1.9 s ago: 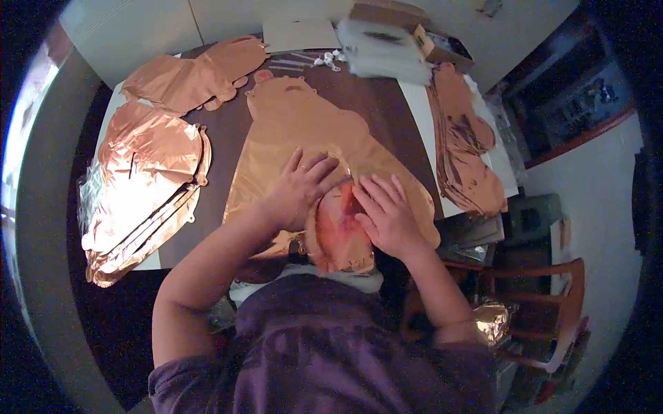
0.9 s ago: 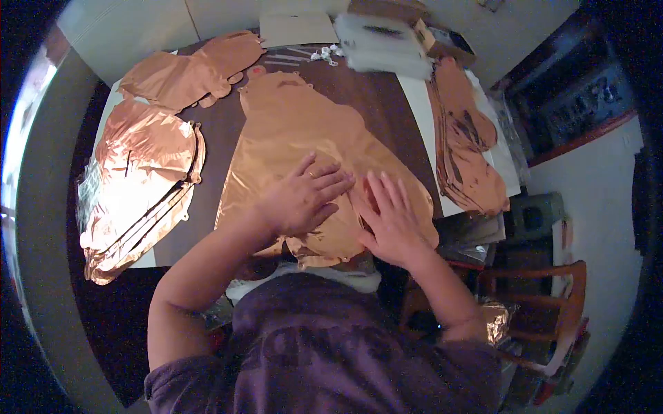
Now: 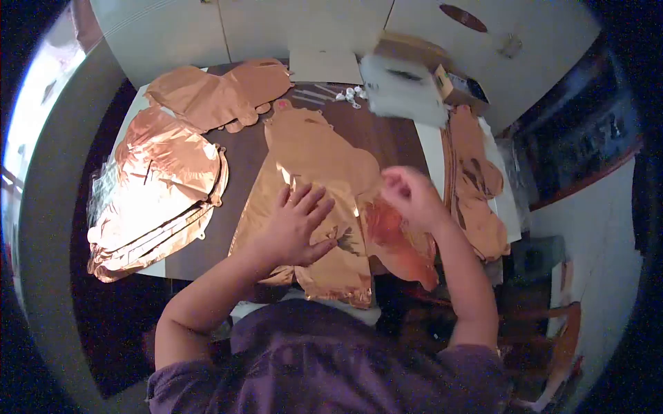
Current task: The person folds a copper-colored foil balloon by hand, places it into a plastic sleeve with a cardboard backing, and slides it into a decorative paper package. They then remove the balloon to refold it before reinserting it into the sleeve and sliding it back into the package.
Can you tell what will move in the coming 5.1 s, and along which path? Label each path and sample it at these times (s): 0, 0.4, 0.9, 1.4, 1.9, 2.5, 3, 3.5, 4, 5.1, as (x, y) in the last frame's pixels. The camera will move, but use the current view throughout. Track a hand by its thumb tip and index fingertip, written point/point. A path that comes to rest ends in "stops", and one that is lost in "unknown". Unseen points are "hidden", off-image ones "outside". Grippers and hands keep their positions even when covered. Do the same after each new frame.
copper foil balloon: (323, 197) (317, 195) (313, 195) (311, 196) (312, 193) (309, 200) (319, 199) (320, 197) (320, 196) (319, 202)
left hand: (331, 241)/(328, 200) (331, 242)/(328, 201) (330, 243)/(327, 202) (330, 243)/(327, 203) (330, 238)/(326, 201) (267, 225)/(270, 187) (330, 229)/(333, 177) (328, 230)/(332, 180) (316, 215)/(331, 179) (325, 224)/(332, 176)
right hand: (378, 198)/(386, 174) (358, 167)/(372, 161) (360, 160)/(371, 158) (352, 162)/(348, 151) (340, 183)/(332, 157) (344, 184)/(345, 156) (361, 175)/(367, 150) (393, 237)/(401, 239) (347, 196)/(349, 175) (344, 195)/(342, 168)

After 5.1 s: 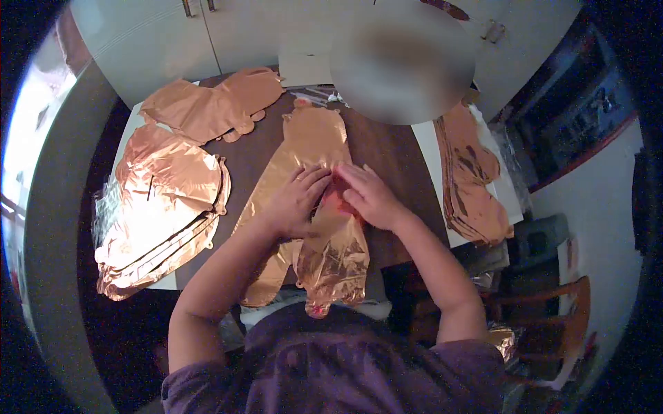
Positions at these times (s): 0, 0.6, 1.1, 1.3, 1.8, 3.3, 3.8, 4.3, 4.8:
left hand: (330, 223)/(332, 175) (291, 222)/(284, 179) (291, 219)/(283, 177) (300, 225)/(293, 179) (337, 198)/(343, 171) (314, 297)/(308, 280) (342, 230)/(319, 187) (350, 232)/(329, 187) (351, 231)/(330, 186)
right hand: (346, 193)/(341, 167) (343, 200)/(347, 168) (331, 221)/(338, 182) (330, 220)/(337, 181) (330, 221)/(337, 183) (335, 189)/(337, 158) (328, 147)/(339, 131) (289, 132)/(324, 101) (296, 135)/(319, 106)

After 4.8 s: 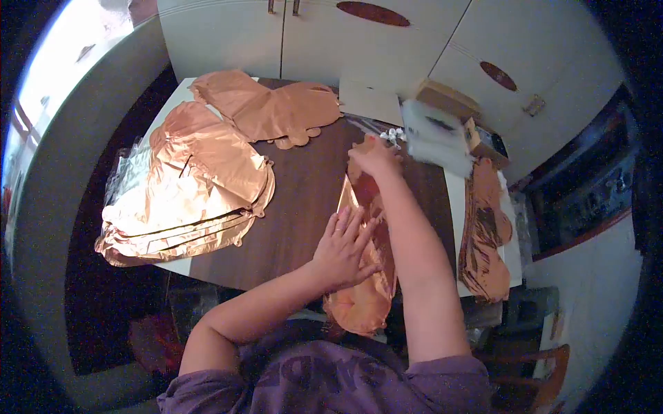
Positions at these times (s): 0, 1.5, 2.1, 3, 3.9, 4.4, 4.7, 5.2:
left hand: (380, 264)/(372, 218) (371, 243)/(359, 205) (349, 230)/(360, 206) (370, 252)/(356, 207) (403, 231)/(402, 201) (396, 189)/(397, 159) (372, 228)/(365, 185) unknown
right hand: (349, 161)/(374, 141) (377, 197)/(380, 190) (336, 293)/(339, 265) (378, 263)/(393, 228) (374, 270)/(384, 234) (375, 268)/(388, 230) (374, 268)/(387, 230) (391, 215)/(390, 192)

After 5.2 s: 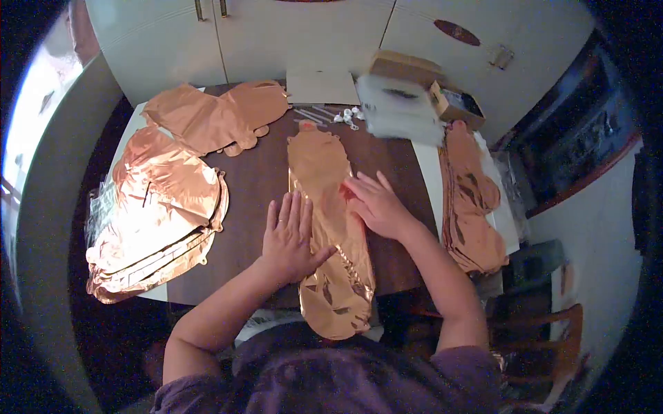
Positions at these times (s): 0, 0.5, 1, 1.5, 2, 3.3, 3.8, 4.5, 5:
copper foil balloon: (329, 225) (328, 220) (325, 209) (325, 210) (330, 241) (321, 284) (324, 289) (315, 249) (304, 236)
cardboard card printed FALL: (322, 87) (322, 87) (318, 83) (351, 55) (320, 206) (318, 244) (320, 249) (309, 245) (302, 242)
right hand: (353, 204)/(349, 179) (355, 127)/(354, 116) (343, 105)/(341, 103) (369, 56)/(375, 51) (369, 234)/(372, 228) (363, 299)/(353, 284) (363, 301)/(355, 286) (345, 264)/(359, 239) (350, 222)/(360, 206)

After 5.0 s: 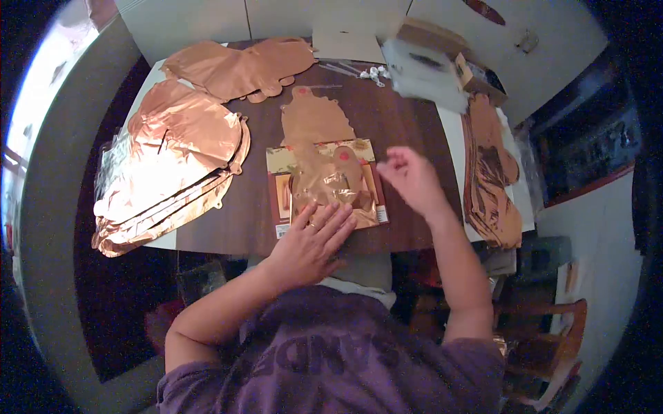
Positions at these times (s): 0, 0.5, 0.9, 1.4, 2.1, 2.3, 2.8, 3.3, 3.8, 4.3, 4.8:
copper foil balloon: (327, 181) (333, 185) (338, 186) (340, 183) (355, 184) (354, 179) (347, 178) (351, 179) (355, 176) stops
cardboard card printed FALL: (325, 186) (334, 193) (341, 192) (351, 172) (490, 145) (509, 112) (452, 162) stops
left hand: (339, 264)/(354, 217) (329, 267)/(352, 222) (333, 268)/(350, 223) (314, 229)/(286, 172) (316, 237)/(324, 200) (324, 228)/(323, 188) (327, 191)/(307, 148) (346, 200)/(329, 152) (349, 200)/(335, 153) (350, 197)/(338, 151) (350, 193)/(337, 146)
right hand: (375, 171)/(386, 158) (373, 165)/(375, 172) (381, 171)/(382, 174) (401, 155)/(400, 152) (525, 142)/(522, 139) (534, 148)/(532, 146) (402, 180)/(405, 157) (368, 177)/(373, 145) (372, 154)/(374, 135) (320, 112)/(360, 80) (325, 102)/(357, 80)

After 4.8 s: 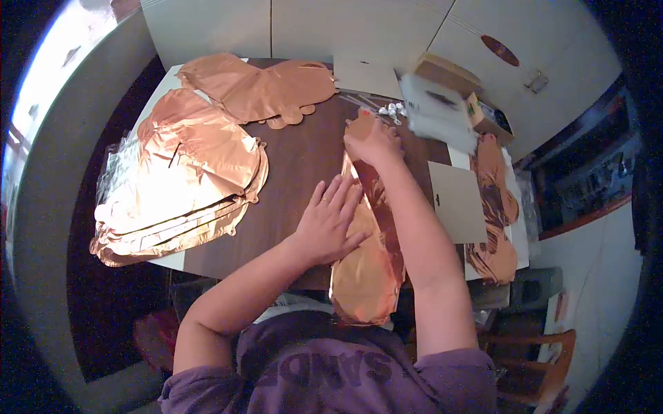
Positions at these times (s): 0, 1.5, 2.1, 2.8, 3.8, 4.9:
left hand: (365, 232)/(356, 184) (348, 212)/(348, 178) (358, 210)/(357, 176) (355, 170)/(350, 134) (373, 254)/(353, 201) (374, 252)/(354, 203)
right hand: (346, 138)/(378, 117) (328, 291)/(334, 260) (327, 293)/(336, 261) (330, 293)/(336, 259) (376, 157)/(381, 148) (369, 152)/(379, 143)

